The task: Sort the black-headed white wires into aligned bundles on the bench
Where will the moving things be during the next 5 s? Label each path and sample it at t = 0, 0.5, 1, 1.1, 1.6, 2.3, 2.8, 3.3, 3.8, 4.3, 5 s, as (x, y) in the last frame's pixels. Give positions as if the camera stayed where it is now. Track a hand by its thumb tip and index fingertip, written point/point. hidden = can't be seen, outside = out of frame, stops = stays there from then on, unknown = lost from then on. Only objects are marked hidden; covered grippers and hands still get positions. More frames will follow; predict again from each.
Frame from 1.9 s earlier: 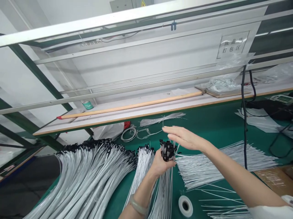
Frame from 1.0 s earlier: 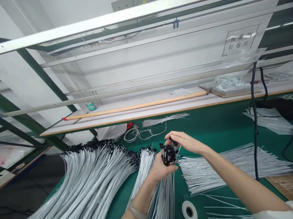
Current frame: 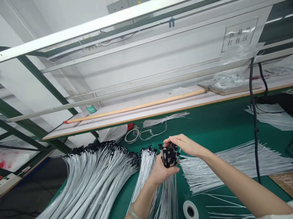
thick bundle of black-headed white wires: (168, 184) (167, 183) (168, 183) (168, 183) (170, 184) (168, 183) (161, 188) (159, 190) (162, 180) (164, 177) (165, 178)
left hand: (180, 170)/(177, 158) (178, 168)/(175, 162) (180, 169)/(177, 160) (180, 169)/(177, 160) (180, 168)/(177, 159) (178, 166)/(175, 157) (173, 157)/(170, 148) (166, 172)/(170, 179) (164, 161)/(172, 171) (168, 165)/(167, 168) (166, 165)/(169, 171)
right hand: (169, 137)/(164, 146) (175, 143)/(177, 146) (175, 144)/(171, 139) (174, 144)/(168, 137) (169, 150)/(159, 139) (176, 155)/(171, 138) (155, 178)/(157, 182) (152, 181)/(154, 180) (156, 176)/(156, 175) (165, 181)/(169, 181) (167, 162)/(163, 157)

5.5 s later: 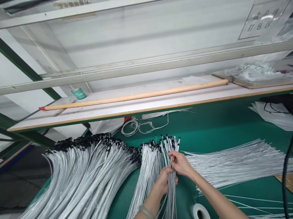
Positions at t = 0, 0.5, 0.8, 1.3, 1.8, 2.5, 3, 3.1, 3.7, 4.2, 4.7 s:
thin bunch of black-headed white wires: hidden hidden hidden hidden hidden hidden hidden hidden (175, 164) (174, 165) (178, 171)
left hand: (173, 169)/(172, 169) (173, 167)/(174, 169) (174, 169)/(173, 168) (175, 169)/(173, 169) (175, 170)/(174, 168) (182, 167)/(179, 169) (182, 168)/(179, 168) (179, 165)/(177, 169) (175, 161)/(173, 164) (175, 162)/(174, 164) (173, 162)/(172, 165)
right hand: (174, 161)/(168, 157) (173, 161)/(170, 159) (175, 160)/(172, 161) (176, 157)/(173, 158) (177, 157)/(173, 153) (173, 131)/(171, 126) (168, 132)/(169, 135) (174, 128)/(172, 129) (174, 155)/(173, 157) (173, 155)/(173, 156) (177, 152)/(177, 157)

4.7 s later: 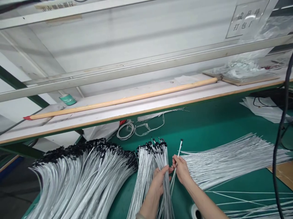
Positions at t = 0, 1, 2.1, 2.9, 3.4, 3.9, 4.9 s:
thick bundle of black-headed white wires: (165, 181) (163, 182) (163, 183) (161, 183) (161, 183) (161, 183) (158, 185)
thin bunch of black-headed white wires: (174, 173) (173, 176) (174, 177) (175, 178) (175, 178) (175, 178) (177, 180)
left hand: (169, 164)/(168, 167) (166, 164)/(164, 167) (167, 165)/(166, 167) (166, 165)/(163, 171) (165, 163)/(164, 169) (165, 165)/(163, 167) (164, 164)/(161, 165)
right hand: (173, 154)/(173, 158) (171, 157)/(172, 160) (164, 158)/(167, 160) (169, 155)/(169, 158) unknown

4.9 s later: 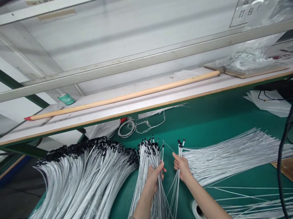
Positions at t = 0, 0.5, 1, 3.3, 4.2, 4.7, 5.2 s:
thick bundle of black-headed white wires: (158, 181) (159, 183) (160, 184) hidden outside hidden hidden
thin bunch of black-headed white wires: (178, 176) (178, 177) (173, 177) (181, 185) (205, 166) (196, 175) (184, 188)
left hand: (164, 161)/(162, 162) (166, 167)/(161, 159) (168, 169)/(163, 158) unknown
right hand: (173, 152)/(178, 159) (173, 152)/(175, 160) (171, 152)/(167, 147) (181, 144)/(180, 148) (203, 132)/(203, 130) unknown

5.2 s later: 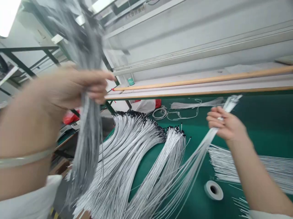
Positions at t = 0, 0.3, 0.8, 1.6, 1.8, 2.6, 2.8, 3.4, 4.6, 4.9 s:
thick bundle of black-headed white wires: (91, 100) (151, 140) (164, 138) (158, 144) (173, 143) (174, 138) stops
thin bunch of black-headed white wires: (205, 146) (180, 141) (182, 138) (178, 139) (187, 142) (186, 147) stops
left hand: (99, 79)/(105, 83) (172, 124)/(169, 126) (183, 125)/(177, 131) (177, 132)/(175, 134) (185, 130)/(184, 135) (187, 127)/(184, 127) (187, 127)/(183, 129) (186, 127)/(183, 130) (185, 127)/(180, 129) (185, 128)/(180, 129)
right hand: (214, 108)/(215, 110) (183, 115)/(182, 118) (189, 113)/(189, 116) (183, 113)/(179, 117) (194, 118)/(188, 120) (183, 131)/(178, 140) (183, 132)/(177, 141) (185, 134)/(173, 142) (185, 136)/(173, 143) (187, 136)/(173, 143)

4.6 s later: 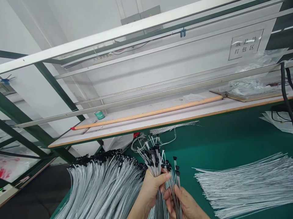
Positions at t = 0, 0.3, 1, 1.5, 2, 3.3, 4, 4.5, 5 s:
thick bundle of black-headed white wires: (159, 195) (159, 195) (163, 195) (168, 194) (167, 191) stops
thin bunch of black-headed white wires: (178, 201) (178, 201) (182, 197) (182, 192) (180, 190) (178, 191) (178, 190) (179, 191) hidden
left hand: (171, 172)/(166, 175) (171, 173)/(166, 175) (168, 164)/(170, 174) (176, 173)/(175, 174) (174, 172)/(172, 172) (172, 169)/(171, 171) (173, 170)/(172, 172) (172, 170)/(171, 171) (172, 170)/(170, 172)
right hand: (174, 182)/(162, 198) (176, 183)/(163, 198) (177, 169)/(175, 170) (172, 166)/(174, 169) (172, 166)/(173, 168) (171, 164)/(174, 170) (170, 163)/(173, 165) (172, 163)/(171, 167) unknown

